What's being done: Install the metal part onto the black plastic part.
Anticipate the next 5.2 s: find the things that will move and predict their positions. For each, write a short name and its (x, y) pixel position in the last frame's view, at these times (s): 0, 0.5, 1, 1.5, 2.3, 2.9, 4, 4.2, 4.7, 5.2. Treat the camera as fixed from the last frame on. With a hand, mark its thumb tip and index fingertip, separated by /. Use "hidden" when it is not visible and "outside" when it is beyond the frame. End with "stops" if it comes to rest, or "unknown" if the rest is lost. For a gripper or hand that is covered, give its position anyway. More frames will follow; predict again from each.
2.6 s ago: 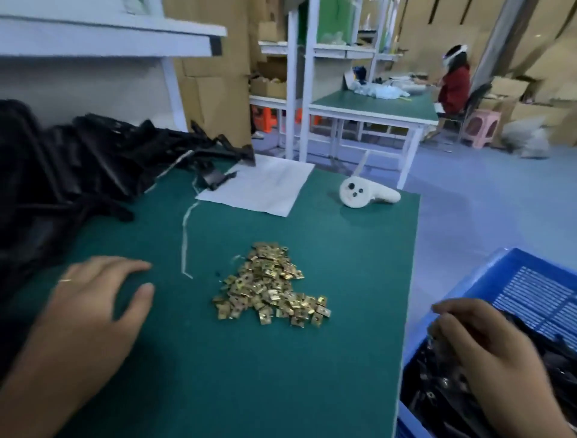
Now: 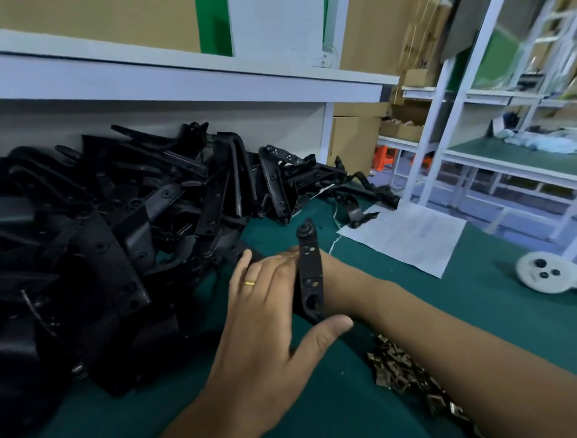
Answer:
black plastic bracket: (308, 269) (307, 274) (300, 270) (301, 271) (313, 285) (328, 312) (323, 309) (321, 307) (318, 304) (322, 293)
brass clip nut: hidden (341, 258) (324, 256) (316, 258) (317, 268) (333, 293) (326, 292) (324, 291) (322, 289) (326, 277)
left hand: (347, 298)/(316, 259) (343, 317)/(310, 255) (323, 316)/(292, 255) (320, 319)/(291, 257) (332, 329)/(308, 262) (364, 368)/(327, 304) (350, 358)/(327, 302) (349, 357)/(324, 304) (347, 353)/(322, 303) (345, 344)/(319, 274)
right hand: (300, 280)/(283, 266) (344, 262)/(339, 255) (335, 268)/(326, 254) (323, 253)/(317, 270) (324, 261)/(328, 279) (365, 303)/(374, 303) (371, 345)/(381, 329) (366, 343)/(374, 329) (380, 346)/(380, 329) (345, 291)/(345, 287)

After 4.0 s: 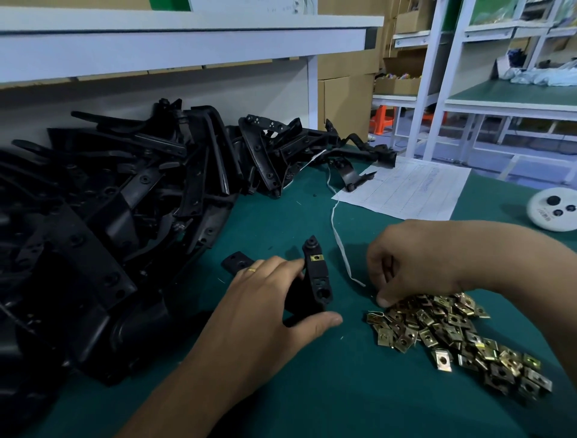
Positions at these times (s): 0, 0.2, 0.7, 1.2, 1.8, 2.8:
black plastic bracket: (315, 275) (312, 273) (309, 271) (312, 258) (284, 237) (274, 231)
brass clip nut: (316, 257) (314, 256) (311, 254) (314, 241) (283, 220) (270, 215)
brass clip nut: hidden hidden hidden (336, 251) hidden (295, 245)
left hand: (346, 321)/(320, 268) (343, 320)/(317, 270) (341, 316)/(315, 269) (339, 308)/(308, 240) (317, 279)/(280, 222) (290, 279)/(253, 226)
right hand: (371, 306)/(381, 289) (365, 305)/(373, 290) (381, 306)/(380, 289) (338, 254)/(338, 250) (309, 231)/(311, 236) (294, 231)/(312, 254)

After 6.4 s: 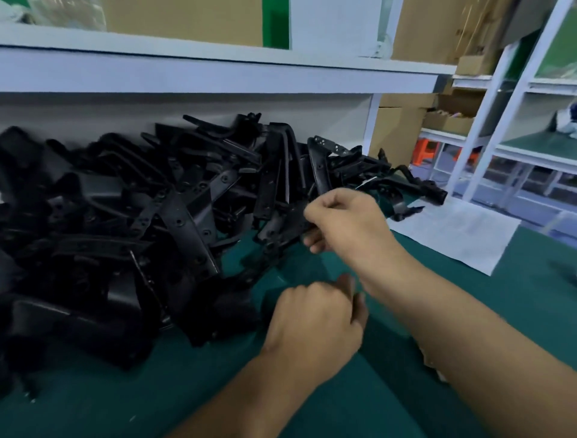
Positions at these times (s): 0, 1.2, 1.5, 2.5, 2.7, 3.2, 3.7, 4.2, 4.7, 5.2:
black plastic bracket: (290, 228) (381, 304) (375, 297) (377, 283) (376, 280) (369, 275) (374, 265) (372, 270) (354, 256) (358, 255)
brass clip nut: hidden hidden hidden (389, 268) (386, 257) (392, 250) (387, 250) (373, 253) (355, 241) (359, 239)
brass clip nut: hidden hidden hidden (397, 314) (397, 314) (397, 314) (397, 314) (397, 314) (394, 284) (391, 253)
left hand: (355, 300)/(336, 310) (411, 320)/(388, 290) (423, 329)/(375, 267) (414, 344)/(367, 236) (412, 349)/(369, 229) (395, 332)/(367, 247) (390, 306)/(359, 229) (389, 309)/(359, 234) (385, 298)/(338, 216) (384, 299)/(340, 214)
right hand: (306, 212)/(309, 217) (409, 251)/(409, 263) (418, 350)/(417, 331) (400, 280)/(405, 274) (394, 268)/(386, 246) (396, 258)/(388, 249) (396, 244)/(382, 257) (382, 249)/(378, 264) (384, 314)/(387, 310) (400, 258)/(384, 256)

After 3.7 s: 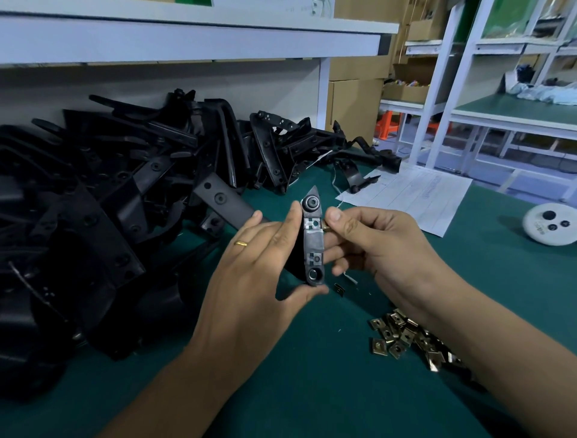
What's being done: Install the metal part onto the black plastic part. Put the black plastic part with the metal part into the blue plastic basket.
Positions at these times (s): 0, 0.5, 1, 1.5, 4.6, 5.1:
black plastic bracket: (311, 241) (312, 246) (289, 234) (292, 232) hidden hidden
black plastic bracket: (162, 296) (162, 296) (162, 296) (162, 296) (294, 248) (263, 242)
brass clip nut: (325, 223) (311, 228) (289, 216) (292, 214) hidden hidden
brass clip nut: (339, 290) (339, 290) (332, 259) (323, 225) hidden hidden
left hand: (329, 284)/(294, 203) (330, 286)/(296, 209) (323, 276)/(270, 192) (322, 276)/(271, 189) (257, 260)/(276, 240) (234, 214)/(231, 231)
right hand: (332, 215)/(321, 231) (319, 222)/(318, 240) (334, 292)/(337, 287) (336, 230)/(323, 230) (470, 221)/(455, 222) (308, 244)/(302, 242)

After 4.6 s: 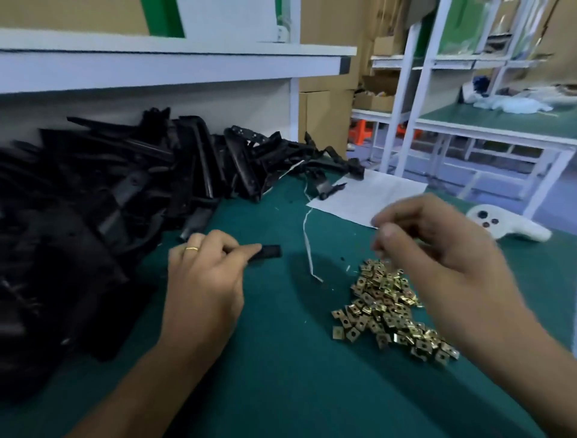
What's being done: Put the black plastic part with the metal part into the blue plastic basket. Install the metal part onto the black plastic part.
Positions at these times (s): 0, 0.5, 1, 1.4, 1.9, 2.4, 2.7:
black plastic bracket: (261, 252) (232, 247) (252, 238) (276, 263) (270, 265) (274, 251) (272, 252)
brass clip nut: hidden hidden hidden hidden hidden (300, 220) (286, 233)
left hand: (231, 264)/(248, 246) (208, 224)/(206, 239) (218, 232)/(190, 225) (252, 280)/(266, 228) (256, 275)/(260, 229) (261, 270)/(261, 215) (259, 267)/(256, 215)
right hand: (389, 224)/(382, 225) (275, 248)/(270, 246) (289, 231)/(294, 219) (291, 249)/(300, 243) (332, 326)/(336, 307) (304, 224)/(299, 223) (288, 221)/(285, 236)

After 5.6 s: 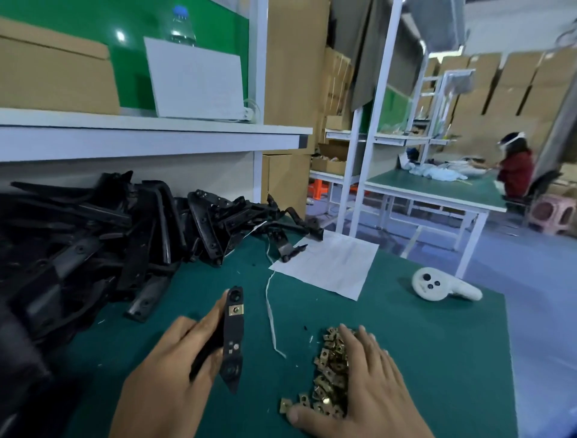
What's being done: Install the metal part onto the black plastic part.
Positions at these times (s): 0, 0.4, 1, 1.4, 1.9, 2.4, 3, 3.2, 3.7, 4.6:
black plastic bracket: (232, 334) (226, 331) (219, 326) (218, 339) (212, 331) (210, 325) (218, 328) (219, 330) (226, 333) (213, 333)
brass clip nut: (235, 310) (230, 306) (221, 302) (222, 315) (214, 307) (212, 304) (219, 308) (221, 308) (228, 309) (227, 308)
brass clip nut: hidden hidden hidden hidden (251, 331) (253, 335) (254, 339) (264, 326) (257, 323) (262, 300)
pile of brass clip nuts: (330, 379) (303, 346) (272, 343) (267, 359) (279, 362) stops
right hand: (285, 409)/(342, 312) (251, 377)/(294, 304) (247, 335)/(256, 309) (237, 352)/(237, 339) (253, 330)/(249, 326) (256, 317)/(257, 313) (257, 342)/(255, 332) (265, 325)/(259, 324) (259, 323)/(260, 314) (267, 303)/(263, 292)

